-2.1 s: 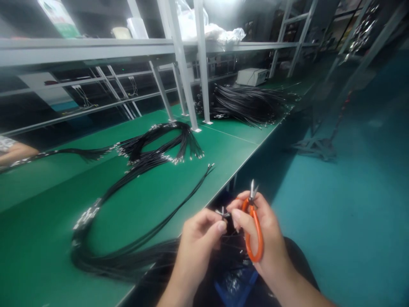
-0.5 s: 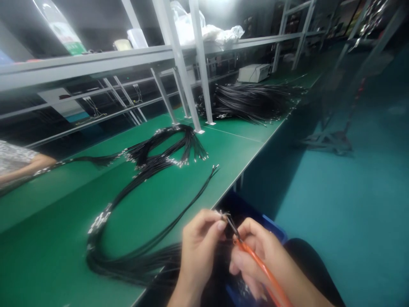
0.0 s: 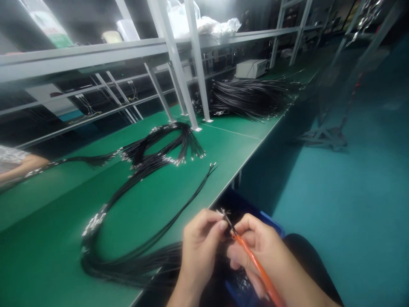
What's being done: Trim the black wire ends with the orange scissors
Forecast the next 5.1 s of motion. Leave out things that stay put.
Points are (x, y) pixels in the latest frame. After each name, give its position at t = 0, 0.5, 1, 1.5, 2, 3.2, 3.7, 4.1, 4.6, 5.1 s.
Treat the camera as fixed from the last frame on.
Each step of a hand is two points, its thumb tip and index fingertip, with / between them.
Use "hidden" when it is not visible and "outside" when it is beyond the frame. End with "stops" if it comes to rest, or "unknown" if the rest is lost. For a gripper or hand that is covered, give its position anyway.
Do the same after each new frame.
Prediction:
orange scissors: (251, 258) (256, 261) (256, 260) (258, 261) (260, 257) (263, 252) (262, 245) (260, 242) (280, 244) (275, 231)
black wire: (178, 212) (178, 212) (178, 212) (178, 212) (178, 212) (178, 212) (178, 212) (178, 212) (178, 212) (190, 200)
left hand: (225, 223)/(226, 226) (224, 221)/(226, 223) (225, 223)/(227, 227) (225, 221)/(227, 222) (226, 223)/(230, 227) (223, 220)/(221, 225) (220, 225)/(220, 229) (221, 224)/(221, 228) (225, 221)/(225, 224) (193, 205)/(195, 203)
right hand: (222, 247)/(235, 239) (231, 262)/(240, 250) (230, 253)/(239, 246) (232, 262)/(241, 251) (232, 251)/(241, 244) (246, 246)/(247, 225) (243, 258)/(236, 244) (238, 250)/(236, 239) (251, 243)/(254, 233) (250, 217)/(257, 204)

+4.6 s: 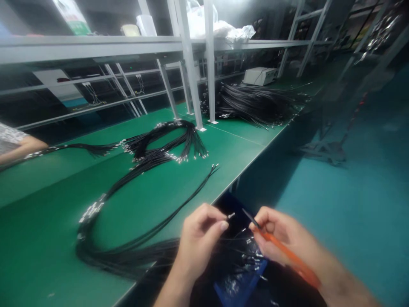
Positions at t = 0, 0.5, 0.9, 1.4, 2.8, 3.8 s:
orange scissors: (280, 247) (275, 234) (277, 225) (273, 231) (263, 237) (259, 234)
black wire: (180, 210) (191, 197) (219, 178) (261, 222) (234, 249) (240, 226)
left hand: (226, 221)/(226, 224) (192, 203)/(194, 201) (218, 189)/(217, 182) (252, 228)/(250, 221) (243, 243)/(246, 243) (237, 218)/(236, 226)
right hand: (251, 244)/(254, 235) (252, 219)/(258, 207) (257, 208)/(262, 197) (254, 219)/(261, 203) (245, 223)/(252, 214) (239, 219)/(247, 213)

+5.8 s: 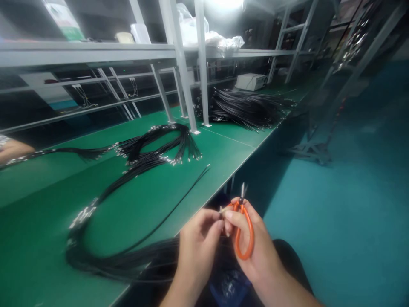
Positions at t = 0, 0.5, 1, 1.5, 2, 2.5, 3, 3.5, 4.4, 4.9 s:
orange scissors: (243, 223) (246, 222) (239, 225) (241, 255) (240, 254) (243, 256) (242, 253) (253, 234) (246, 228) (253, 221)
left hand: (223, 221)/(222, 224) (222, 221)/(218, 227) (219, 219)/(217, 224) (214, 220)/(215, 220) (219, 220)/(219, 221) (216, 218)/(216, 218) (216, 220)/(218, 222) (220, 221)/(222, 222) (221, 221)/(224, 226) (217, 215)/(215, 219)
right hand: (227, 209)/(233, 205) (229, 211)/(239, 201) (231, 223)/(233, 213) (215, 248)/(219, 240) (213, 244)/(222, 237) (222, 258)/(225, 245) (218, 247)/(226, 241) (234, 224)/(241, 212) (232, 217)/(240, 205) (239, 208)/(245, 200)

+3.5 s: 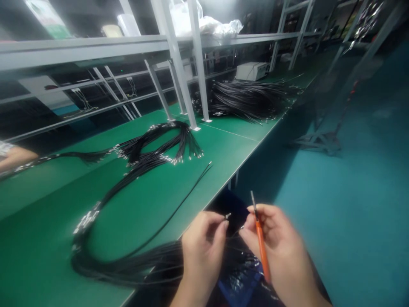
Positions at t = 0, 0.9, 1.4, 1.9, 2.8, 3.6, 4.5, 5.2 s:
orange scissors: (261, 239) (253, 232) (260, 225) (269, 221) (271, 233) (262, 232) (256, 236) (255, 236)
black wire: (175, 210) (175, 210) (175, 210) (202, 170) (243, 227) (236, 223) (233, 222) (229, 221)
left hand: (224, 224)/(226, 225) (225, 225)/(229, 230) (220, 217)/(219, 222) (207, 172)/(205, 170) (239, 231)/(244, 235) (237, 230)/(233, 236) (230, 219)/(233, 226) (229, 220)/(228, 223)
right hand: (239, 228)/(247, 214) (237, 221)/(245, 206) (244, 210)/(250, 201) (250, 208)/(258, 194) (247, 214)/(259, 205) (241, 214)/(251, 208) (232, 222)/(243, 214) (232, 219)/(242, 213)

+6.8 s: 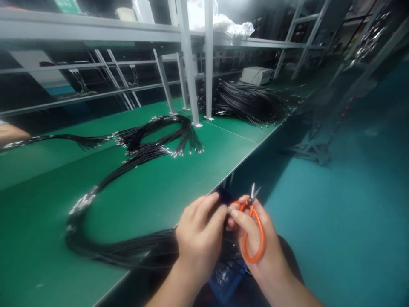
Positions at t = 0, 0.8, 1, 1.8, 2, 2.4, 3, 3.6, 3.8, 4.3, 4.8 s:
orange scissors: (252, 225) (249, 222) (254, 225) (249, 253) (241, 251) (242, 250) (245, 248) (243, 250) (243, 250) (256, 242) (253, 221)
black wire: (228, 210) (225, 213) (222, 210) (214, 207) (215, 208) (221, 211) (221, 209) (221, 211) (221, 211) (224, 210) (234, 217)
left hand: (220, 215)/(229, 208) (226, 217)/(225, 223) (225, 217)/(223, 223) (217, 210)/(218, 213) (216, 212)/(217, 214) (222, 216)/(222, 219) (223, 214)/(223, 217) (222, 216)/(224, 221) (223, 216)/(224, 220) (224, 216)/(224, 218) (233, 222)/(233, 230)
right hand: (232, 207)/(239, 204) (230, 205)/(241, 200) (234, 209)/(245, 201) (228, 246)/(230, 228) (219, 251)/(225, 237) (216, 239)/(230, 230) (221, 239)/(234, 234) (220, 241)/(231, 236) (219, 241)/(231, 236) (231, 227)/(245, 221) (236, 209)/(249, 202)

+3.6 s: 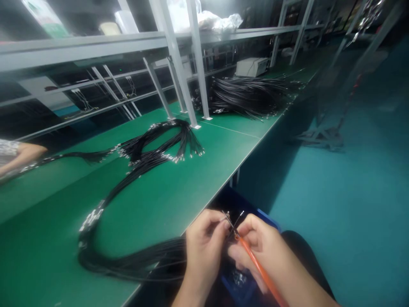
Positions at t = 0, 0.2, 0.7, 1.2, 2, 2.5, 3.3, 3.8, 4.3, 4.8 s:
orange scissors: (252, 258) (252, 257) (265, 248) (259, 227) (252, 227) (252, 231) (263, 249) (259, 243) (265, 258) (277, 251)
black wire: (226, 217) (226, 216) (228, 215) (239, 223) (233, 220) (231, 219) (221, 217) (220, 216) (219, 215) (204, 222)
left hand: (227, 222)/(229, 227) (228, 222)/(229, 226) (229, 221)/(229, 223) (239, 229)/(239, 237) (235, 224)/(233, 231) (234, 224)/(229, 231) (220, 220)/(218, 224) (219, 221)/(218, 227) (219, 220)/(218, 224) (209, 214)/(210, 222)
right hand: (227, 249)/(239, 242) (226, 248)/(238, 243) (238, 234)/(252, 226) (240, 215)/(253, 206) (234, 220)/(245, 205) (231, 221)/(244, 206) (245, 259)/(240, 242) (243, 243)/(239, 236) (236, 263)/(242, 245) (252, 254)/(251, 241)

